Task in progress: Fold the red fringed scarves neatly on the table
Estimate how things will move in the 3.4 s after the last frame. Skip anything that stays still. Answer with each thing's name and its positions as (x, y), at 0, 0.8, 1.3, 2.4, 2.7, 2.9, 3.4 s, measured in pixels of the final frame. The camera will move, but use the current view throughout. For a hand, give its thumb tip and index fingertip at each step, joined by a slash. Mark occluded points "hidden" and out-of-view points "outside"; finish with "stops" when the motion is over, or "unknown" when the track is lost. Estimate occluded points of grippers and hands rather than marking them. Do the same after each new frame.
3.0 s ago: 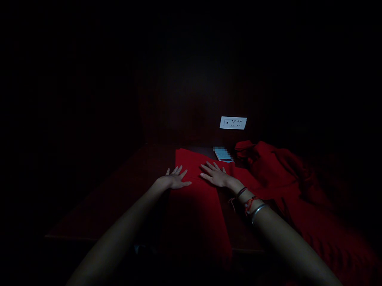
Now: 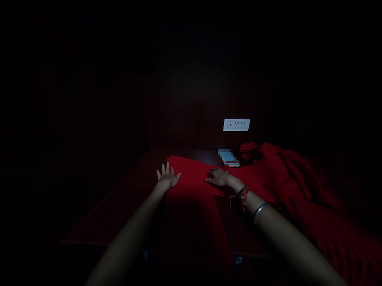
red fringed scarf: (191, 178) (192, 175) (189, 175) (187, 177) (188, 173) (191, 167) (199, 159)
left hand: (182, 173)/(172, 168) (183, 170)/(181, 161) (181, 169)/(180, 164) unknown
right hand: (204, 180)/(207, 175) (196, 174)/(201, 167) (194, 167)/(193, 164) (202, 173)/(205, 169) (202, 171)/(206, 168) (199, 159)/(204, 149) (203, 144)/(202, 140)

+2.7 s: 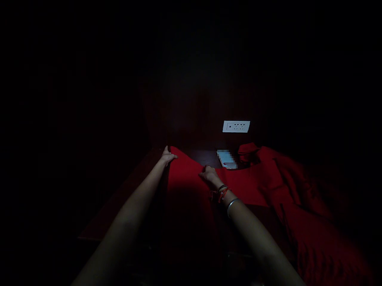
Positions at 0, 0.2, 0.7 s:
red fringed scarf: (187, 175) (190, 170) (196, 165)
left hand: (178, 155)/(170, 144) (186, 152)/(176, 138) (196, 149)/(187, 129)
right hand: (200, 173)/(204, 169) (197, 163)/(203, 151) (200, 151)/(199, 146)

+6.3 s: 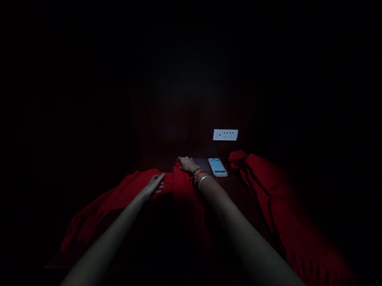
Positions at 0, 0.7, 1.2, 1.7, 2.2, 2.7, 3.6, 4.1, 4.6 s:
red fringed scarf: (180, 181) (191, 188) (188, 180) (208, 159) (209, 192) (196, 187) (194, 190) (198, 193) (204, 195)
left hand: (164, 172)/(162, 176) (183, 177)/(176, 173) (184, 172)/(173, 157) (203, 141)/(189, 120) (180, 188)/(177, 176) (146, 197)/(154, 190) (147, 196)/(152, 199) (153, 205)/(158, 204) (195, 199)/(192, 191)
right hand: (177, 166)/(178, 162) (207, 184)/(211, 175) (196, 177)/(193, 171) (230, 152)/(225, 145) (213, 172)/(213, 171) (209, 181)/(208, 171) (196, 198)/(198, 195) (201, 195)/(201, 191) (224, 225)/(225, 207)

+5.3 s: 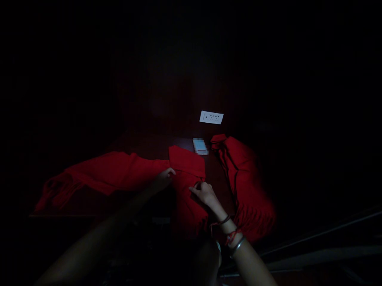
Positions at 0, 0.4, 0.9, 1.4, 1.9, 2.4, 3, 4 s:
left hand: (171, 179)/(175, 174) (172, 175)/(176, 173) (174, 181)/(175, 175) (180, 181)/(177, 172) (173, 181)/(170, 171) (180, 174)/(184, 169) (175, 176)/(177, 176) (170, 183)/(163, 166)
right hand: (192, 188)/(194, 191) (204, 181)/(204, 183) (207, 185)/(209, 176) (206, 182)/(205, 173) (204, 179)/(200, 174) (210, 182)/(206, 180) (212, 187)/(209, 184) (190, 180)/(192, 171)

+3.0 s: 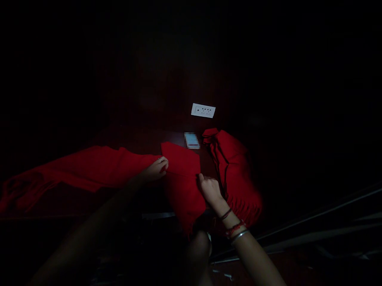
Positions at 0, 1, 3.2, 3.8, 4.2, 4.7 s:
red fringed scarf: (179, 168) (175, 167) (186, 170) (186, 170) (184, 170) (174, 161)
left hand: (164, 171)/(166, 171) (159, 179)/(152, 160) (177, 160)/(179, 156) (171, 154)/(174, 153) (158, 168)/(159, 157) (156, 182)/(158, 166)
right hand: (202, 181)/(199, 179) (180, 175)/(182, 165) (236, 162)/(233, 165) (237, 162)/(233, 162) (237, 159)/(233, 161) (165, 162)/(167, 160)

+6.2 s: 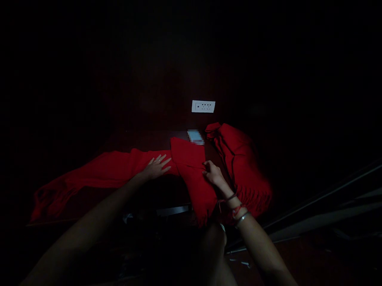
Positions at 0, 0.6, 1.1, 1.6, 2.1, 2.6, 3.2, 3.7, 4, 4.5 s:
red fringed scarf: (184, 164) (186, 162) (188, 162) (188, 162) (188, 162) (186, 162) (184, 159) (181, 157) stops
left hand: (168, 168)/(171, 161) (177, 160)/(174, 158) (184, 162)/(175, 152) (177, 160)/(178, 155) (182, 158)/(186, 158) (174, 161)/(183, 161) (170, 159)/(168, 151) (165, 164)/(168, 161) (163, 159)/(165, 156) (167, 160)/(164, 154)
right hand: (205, 172)/(204, 163) (205, 169)/(202, 158) (204, 165)/(205, 157) (207, 163)/(202, 158) (203, 164)/(200, 163) (204, 164)/(202, 165) (184, 162)/(187, 154) (177, 166)/(175, 159) (179, 166)/(178, 154) (180, 165)/(181, 155)

